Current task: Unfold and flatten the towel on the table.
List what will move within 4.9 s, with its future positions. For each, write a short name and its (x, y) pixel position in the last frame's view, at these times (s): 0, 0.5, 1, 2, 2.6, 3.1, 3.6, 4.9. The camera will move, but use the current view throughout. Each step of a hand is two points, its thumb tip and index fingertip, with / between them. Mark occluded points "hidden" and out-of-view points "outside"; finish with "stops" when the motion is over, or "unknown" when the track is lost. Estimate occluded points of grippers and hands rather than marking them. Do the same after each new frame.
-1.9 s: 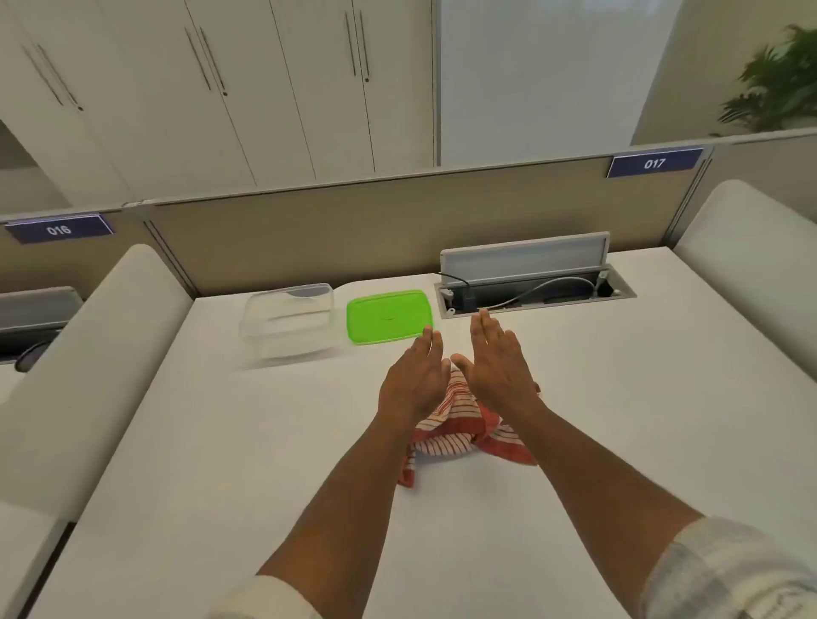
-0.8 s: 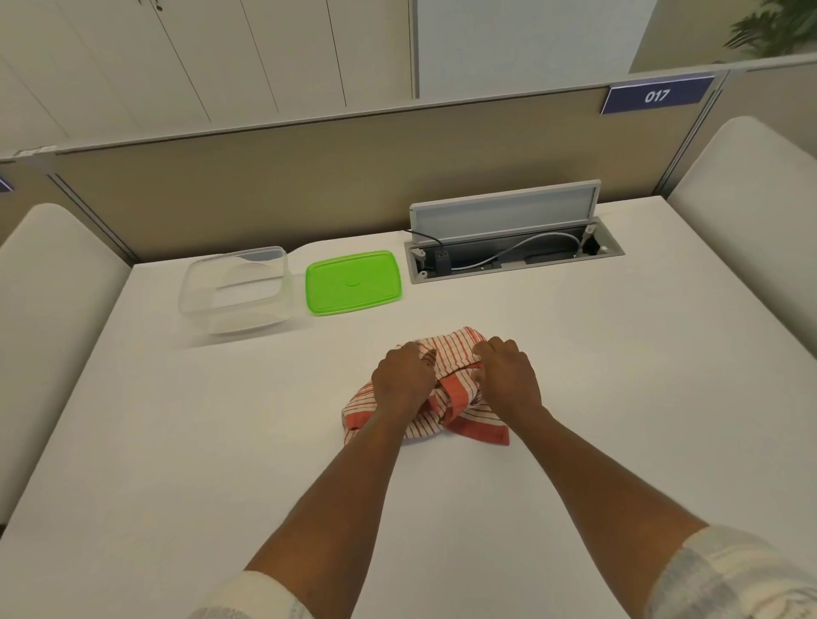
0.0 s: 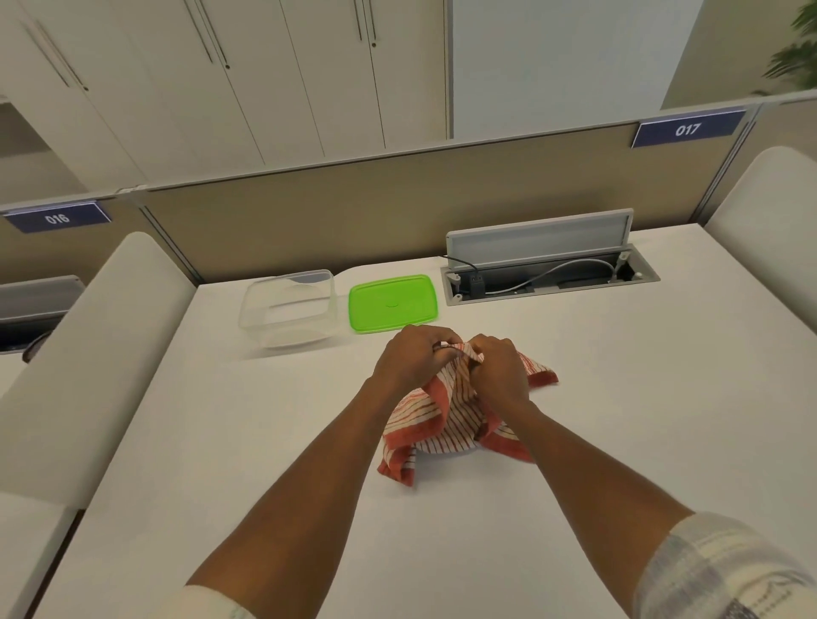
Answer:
red and white striped towel: (456, 408) (448, 394) (442, 365) (441, 376) (449, 410) (452, 382) (451, 375) (447, 362)
left hand: (456, 347)/(458, 342) (392, 317)/(394, 311) (325, 265)/(331, 270) (297, 403)/(312, 384) (318, 394)/(320, 378) (332, 342)/(334, 340) (338, 348)/(343, 346) (355, 350)/(339, 352)
right hand: (479, 357)/(469, 356) (514, 359)/(536, 357) (580, 279)/(575, 288) (623, 391)/(604, 369) (592, 378)/(598, 373) (581, 336)/(585, 339) (573, 323)/(576, 328) (536, 343)/(551, 334)

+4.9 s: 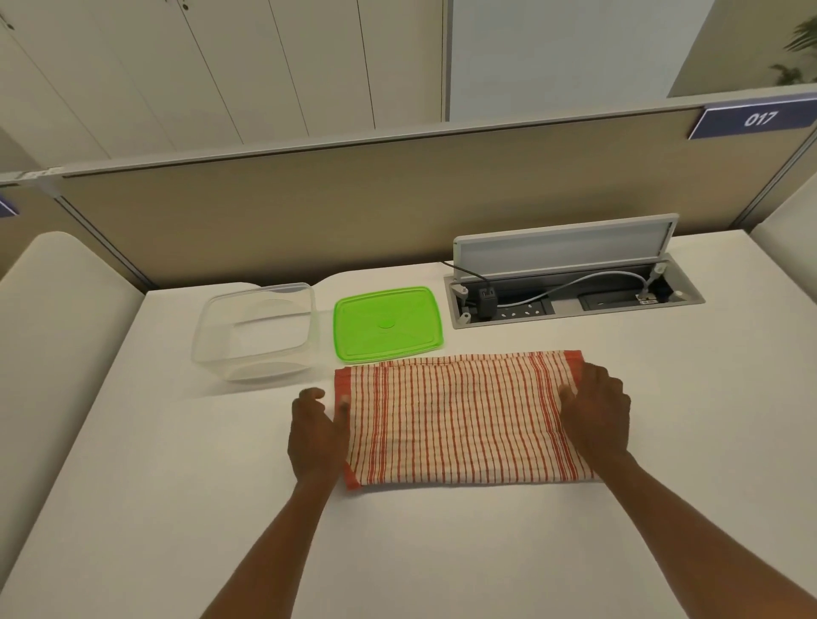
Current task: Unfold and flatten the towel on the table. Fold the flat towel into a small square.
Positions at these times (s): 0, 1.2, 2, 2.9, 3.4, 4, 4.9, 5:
red and white striped towel: (460, 420) (463, 434) (463, 431) (462, 427) (447, 438) (502, 439) (542, 436) (549, 445)
left hand: (342, 397)/(321, 397) (329, 502)/(326, 506) (341, 400)/(327, 406) (356, 392)/(343, 388) (340, 388)/(323, 375) (477, 333)/(456, 316) (551, 360)/(546, 355) (546, 372)/(540, 364)
right hand: (566, 388)/(583, 376) (550, 473)/(562, 440) (367, 500)/(370, 466) (340, 506)/(342, 483) (335, 503)/(327, 489) (515, 455)/(511, 453) (619, 476)/(639, 460) (621, 466)/(637, 450)

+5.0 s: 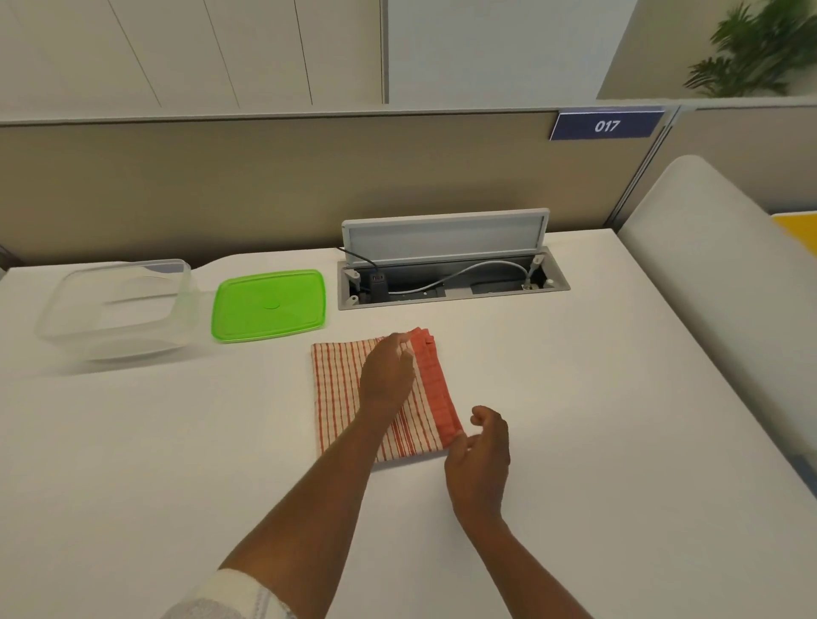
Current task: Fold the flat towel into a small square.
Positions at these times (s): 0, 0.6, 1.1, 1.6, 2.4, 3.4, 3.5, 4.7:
red and white striped towel: (398, 411) (367, 404) (367, 404) (367, 409) (356, 414) (367, 394) stops
left hand: (407, 345)/(407, 339) (363, 411)/(350, 376) (356, 421)/(339, 383) (319, 484)/(324, 454) (285, 430)/(290, 423) (305, 374)/(301, 383) (304, 374)/(300, 379) (350, 397)/(342, 358)
right hand: (458, 427)/(474, 412) (373, 405)/(383, 369) (386, 412)/(409, 371) (435, 470)/(427, 438) (420, 473)/(417, 447) (420, 373)/(432, 376) (421, 374)/(432, 377) (378, 388)/(409, 351)

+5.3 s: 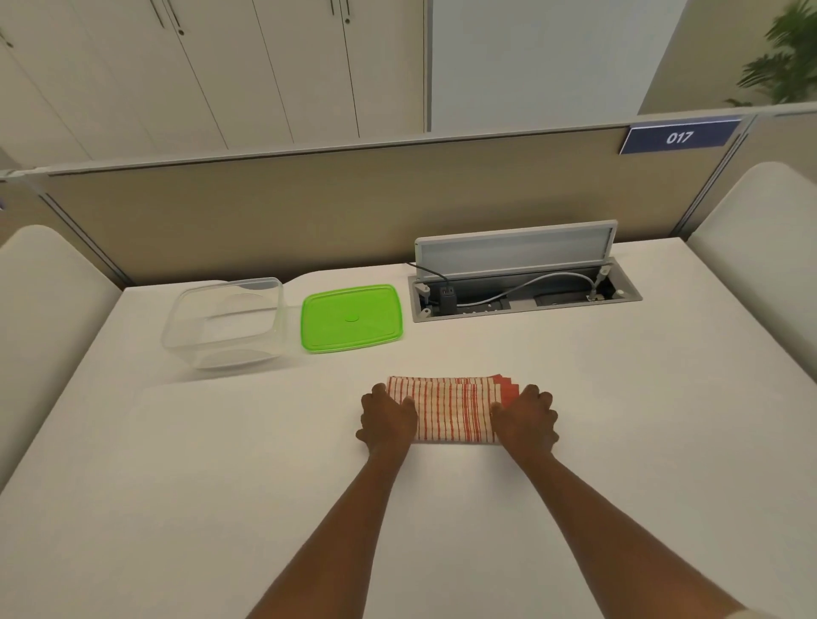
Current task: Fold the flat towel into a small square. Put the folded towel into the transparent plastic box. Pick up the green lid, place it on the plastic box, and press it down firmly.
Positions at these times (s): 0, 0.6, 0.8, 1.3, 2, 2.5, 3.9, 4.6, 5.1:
red and white striped towel: (453, 410) (454, 436) (445, 436) (403, 418) (258, 343) (211, 301) (227, 323) (215, 320) (215, 320)
left hand: (406, 400)/(383, 393) (404, 421)/(393, 425) (388, 422)/(377, 421) (342, 407)/(336, 407) (189, 331)/(188, 330) (155, 293)/(153, 294) (193, 321)/(187, 314) (239, 307)/(235, 279) (307, 356)/(320, 347)
right hand: (499, 406)/(525, 401) (496, 435)/(508, 429) (492, 437)/(494, 428) (460, 422)/(458, 406) (312, 342)/(318, 334) (257, 292)/(273, 297) (271, 306)/(281, 301) (335, 312)/(335, 294) (396, 340)/(383, 332)

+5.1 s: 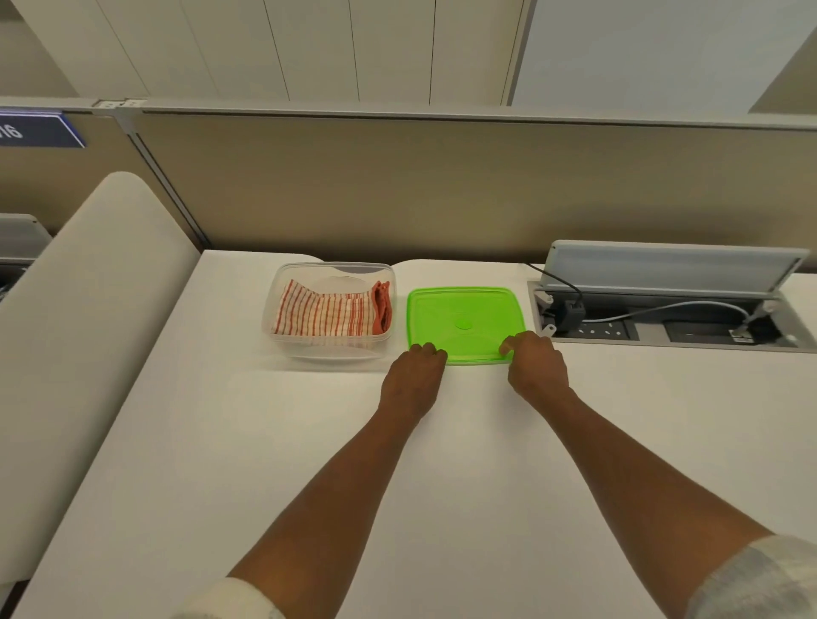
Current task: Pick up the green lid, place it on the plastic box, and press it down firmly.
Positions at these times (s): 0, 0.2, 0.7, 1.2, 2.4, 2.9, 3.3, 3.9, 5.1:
green plastic lid: (466, 324) (462, 327) (482, 325) (467, 293) (334, 300) stops
left hand: (424, 370)/(436, 360) (424, 360)/(434, 356) (420, 359)/(434, 356) (400, 307)/(378, 263) (276, 299)/(263, 287) (279, 295)/(269, 270) (281, 295)/(269, 268) (282, 296)/(270, 269) (333, 304)/(321, 275)
right hand: (525, 364)/(505, 350) (524, 368)/(506, 351) (553, 361)/(537, 336) (545, 303)/(546, 299) (381, 289)/(393, 281) (381, 289)/(396, 267) (382, 291)/(394, 267) (383, 291)/(395, 267) (346, 298)/(361, 270)

